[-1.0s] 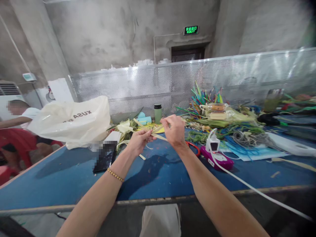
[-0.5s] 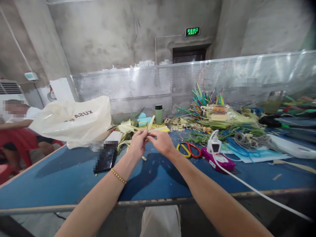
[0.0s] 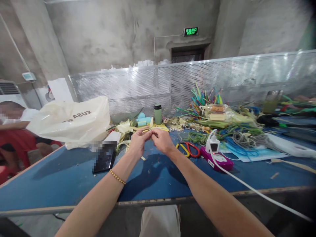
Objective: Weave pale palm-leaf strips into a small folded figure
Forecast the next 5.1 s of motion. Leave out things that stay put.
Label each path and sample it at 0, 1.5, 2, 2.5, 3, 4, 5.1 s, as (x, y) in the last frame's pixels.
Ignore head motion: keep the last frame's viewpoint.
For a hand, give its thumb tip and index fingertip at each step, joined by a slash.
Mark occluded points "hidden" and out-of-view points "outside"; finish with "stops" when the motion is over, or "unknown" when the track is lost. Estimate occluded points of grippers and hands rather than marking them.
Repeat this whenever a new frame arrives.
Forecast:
left hand: (154, 132)/(151, 129) (153, 129)/(152, 127) (152, 128)/(152, 128) (153, 128)/(152, 131) (150, 128)/(149, 129) (157, 133)/(156, 133) (157, 140)/(156, 141)
right hand: (152, 135)/(150, 138) (152, 126)/(154, 130) (152, 128)/(153, 131) (152, 128)/(152, 131) (154, 124)/(155, 133) (156, 127)/(157, 131) (154, 131)/(154, 132)

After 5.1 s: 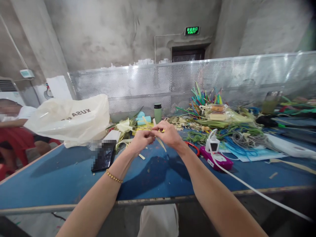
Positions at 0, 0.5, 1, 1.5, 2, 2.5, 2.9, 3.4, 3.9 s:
left hand: (157, 139)/(156, 140) (157, 138)/(157, 137) (159, 134)/(155, 134) (158, 137)/(156, 138) (159, 138)/(157, 141) (152, 130)/(150, 128) (154, 131)/(154, 136) stops

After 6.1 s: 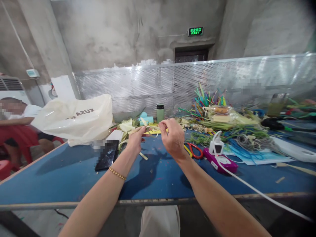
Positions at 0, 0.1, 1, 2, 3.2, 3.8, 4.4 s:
pale woven palm-leaf strips: (147, 126) (149, 126) (150, 128) (152, 127) (152, 127) (156, 129) (157, 129)
left hand: (148, 126)/(149, 127) (149, 127)/(149, 128) (152, 129)/(150, 128) (155, 129)/(154, 129) (154, 128)/(153, 129) (157, 134)/(155, 136) (159, 134)/(158, 137)
right hand: (160, 125)/(160, 127) (158, 127)/(157, 128) (149, 132)/(153, 138) (154, 125)/(156, 130) (155, 125)/(155, 128) (157, 128)/(159, 132) (157, 129)/(158, 133)

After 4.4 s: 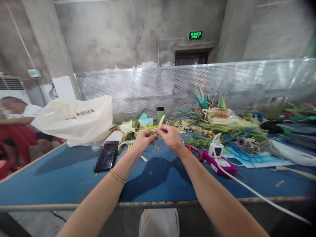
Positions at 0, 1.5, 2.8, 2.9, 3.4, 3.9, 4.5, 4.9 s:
pale woven palm-leaf strips: (157, 130) (157, 139) (154, 132) (154, 132) (152, 130) stops
left hand: (158, 136)/(157, 138) (161, 142)/(159, 144) (156, 134)/(155, 135) (156, 136)/(155, 135) (155, 133)/(151, 132) (150, 132)/(151, 132) (155, 133)/(154, 131) (155, 133)/(153, 135)
right hand: (156, 130)/(158, 135) (155, 136)/(155, 139) (155, 134)/(158, 140) (156, 135)/(158, 139) (155, 133)/(155, 136) (160, 127)/(161, 129) (155, 135)/(154, 138) (154, 136)/(153, 139)

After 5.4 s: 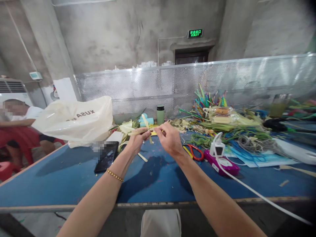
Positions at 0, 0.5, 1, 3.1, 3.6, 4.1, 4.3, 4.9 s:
pale woven palm-leaf strips: (149, 130) (153, 130) (153, 130) (158, 132) (157, 132) (158, 134) (157, 133) (151, 129)
right hand: (157, 129)/(157, 134) (156, 134)/(156, 135) (156, 134)/(155, 136) (158, 129)/(160, 133) (158, 129)/(160, 132) (158, 129)/(160, 133) (157, 130)/(159, 133) (153, 133)/(151, 137)

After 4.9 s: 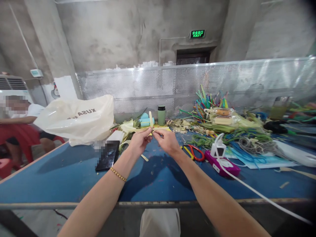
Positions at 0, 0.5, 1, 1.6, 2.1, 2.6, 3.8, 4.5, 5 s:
pale woven palm-leaf strips: (152, 129) (154, 129) (151, 130) (151, 130) (155, 131) (155, 132) (160, 136) (155, 135) (152, 133)
left hand: (153, 129)/(152, 129) (156, 133)/(156, 133) (154, 133)/(152, 134) (153, 132)/(152, 131) (158, 136)/(157, 135) (157, 135)/(155, 138) (161, 143)/(162, 144) (156, 135)/(155, 138) (154, 135)/(152, 137)
right hand: (154, 133)/(152, 137) (155, 135)/(155, 139) (153, 137)/(153, 140) (159, 128)/(159, 136) (157, 134)/(158, 138) (157, 135)/(159, 139) (160, 128)/(161, 131) (157, 133)/(154, 133) (157, 134)/(154, 136)

